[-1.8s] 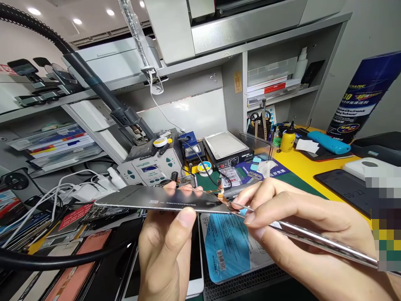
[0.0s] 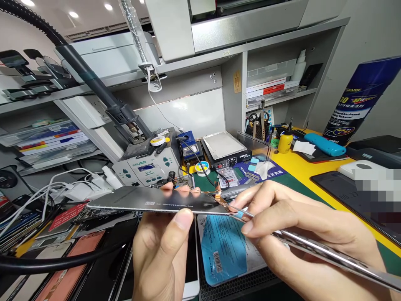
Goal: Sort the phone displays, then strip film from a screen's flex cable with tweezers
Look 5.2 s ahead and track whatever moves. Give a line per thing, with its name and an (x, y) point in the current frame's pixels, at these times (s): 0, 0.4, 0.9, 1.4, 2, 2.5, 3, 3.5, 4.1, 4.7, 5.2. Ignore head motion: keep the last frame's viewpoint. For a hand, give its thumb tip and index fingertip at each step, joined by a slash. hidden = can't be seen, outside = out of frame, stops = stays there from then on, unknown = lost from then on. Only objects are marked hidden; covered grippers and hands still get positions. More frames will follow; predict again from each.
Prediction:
phone display with orange flex cable: (159, 201) (158, 200) (158, 201) (161, 196) (163, 195) (165, 194) (169, 194) (163, 197) stops
metal tweezers with perforated handle: (310, 247) (309, 246) (310, 246) (311, 245) (311, 242) (311, 238) (311, 237) (309, 246) (311, 249) stops
left hand: (181, 205)/(175, 189) (181, 203)/(176, 189) (179, 203)/(172, 188) (180, 199)/(173, 185) (183, 197)/(176, 179) (189, 198)/(178, 181) (192, 199)/(176, 179) (193, 204)/(171, 183) (195, 203)/(172, 183) (191, 200)/(176, 182) (190, 202)/(173, 183)
right hand: (251, 216)/(248, 243) (248, 222)/(239, 246) (254, 219)/(244, 239) (250, 219)/(242, 240) (245, 217)/(243, 235) (247, 213)/(242, 228) (248, 216)/(242, 228) (250, 222)/(241, 235) (249, 224)/(242, 245) (248, 221)/(245, 247) (249, 219)/(248, 249)

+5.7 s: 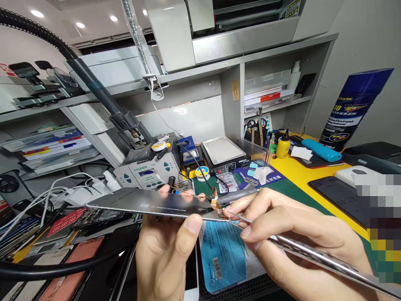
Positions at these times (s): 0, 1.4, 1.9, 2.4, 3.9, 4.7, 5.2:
phone display with orange flex cable: (160, 204) (159, 206) (160, 206) (167, 202) (195, 211) (196, 217) (196, 215)
metal tweezers with perforated handle: (302, 252) (307, 256) (307, 257) (308, 255) (308, 264) (292, 295) (296, 293)
left hand: (190, 211)/(171, 189) (192, 213)/(174, 189) (191, 211)/(176, 189) (182, 206)/(180, 190) (185, 206)/(202, 194) (179, 210)/(210, 192) (179, 208)/(210, 191)
right hand: (251, 227)/(250, 257) (241, 229)/(248, 257) (249, 231)/(246, 256) (253, 227)/(256, 254) (254, 242)/(256, 268) (240, 288)/outside (242, 269)/(253, 298)

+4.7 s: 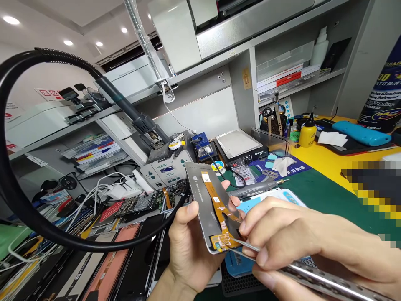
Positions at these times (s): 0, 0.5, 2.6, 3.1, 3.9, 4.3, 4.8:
metal tweezers with perforated handle: (310, 278) (316, 278) hidden (310, 254) (314, 249) (313, 246) (324, 246)
left hand: (197, 201)/(225, 184) (197, 199)/(224, 183) (188, 194)/(217, 184) (197, 196)/(221, 187) stops
right hand: (257, 269)/(266, 284) (260, 254)/(269, 277) unknown

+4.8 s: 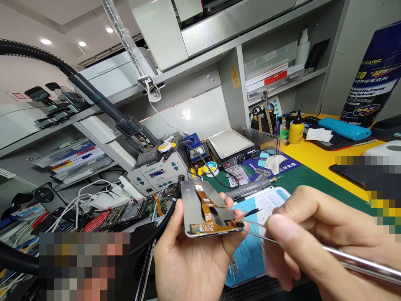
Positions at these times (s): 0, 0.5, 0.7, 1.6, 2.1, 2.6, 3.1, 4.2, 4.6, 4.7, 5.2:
metal tweezers with perforated handle: (326, 253) (315, 270) (311, 269) (317, 276) (316, 276) (317, 278) (315, 281) (329, 295) (328, 295) (328, 296) (321, 288)
right hand: (267, 214)/(287, 254) (261, 234)/(248, 221) (251, 235)/(239, 219) (249, 234)/(240, 230) (252, 231)/(239, 234) (252, 234)/(243, 240) (249, 237)/(239, 230) (253, 240)/(236, 239) (255, 244)/(239, 233) (256, 245)/(237, 235) (248, 239)/(240, 227)

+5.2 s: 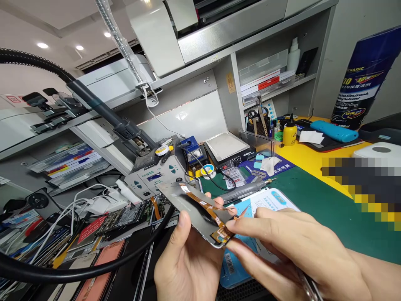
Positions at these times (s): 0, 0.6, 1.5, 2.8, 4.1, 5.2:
phone display with orange flex cable: (197, 213) (200, 214) (200, 211) (197, 213) (195, 213) (189, 216)
metal tweezers with perforated handle: (306, 283) (311, 289) (308, 293) (310, 298) (258, 216) (249, 232)
left hand: (186, 210)/(202, 195) (185, 208)/(201, 192) (182, 208)/(199, 189) (178, 213)/(198, 189) (162, 200)/(205, 184) (158, 203)/(204, 190)
right hand: (241, 239)/(233, 228) (250, 244)/(231, 237) (248, 238)/(233, 241) (248, 245)/(227, 242) (219, 243)/(255, 256) (209, 283)/(258, 276)

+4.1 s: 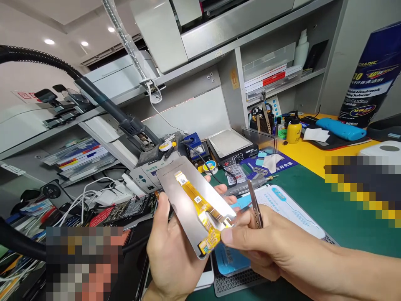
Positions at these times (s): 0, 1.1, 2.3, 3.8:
phone display with orange flex cable: (195, 205) (190, 208) (183, 204) (184, 207)
metal tweezers with perforated handle: (256, 209) (246, 224) (243, 208) (247, 202)
left hand: (165, 192)/(206, 179) (161, 195)/(205, 185) (162, 189)/(198, 182) (164, 189)/(193, 183)
right hand: (217, 232)/(252, 245) (207, 267)/(253, 264) (219, 213)/(245, 245) (218, 218)/(228, 224)

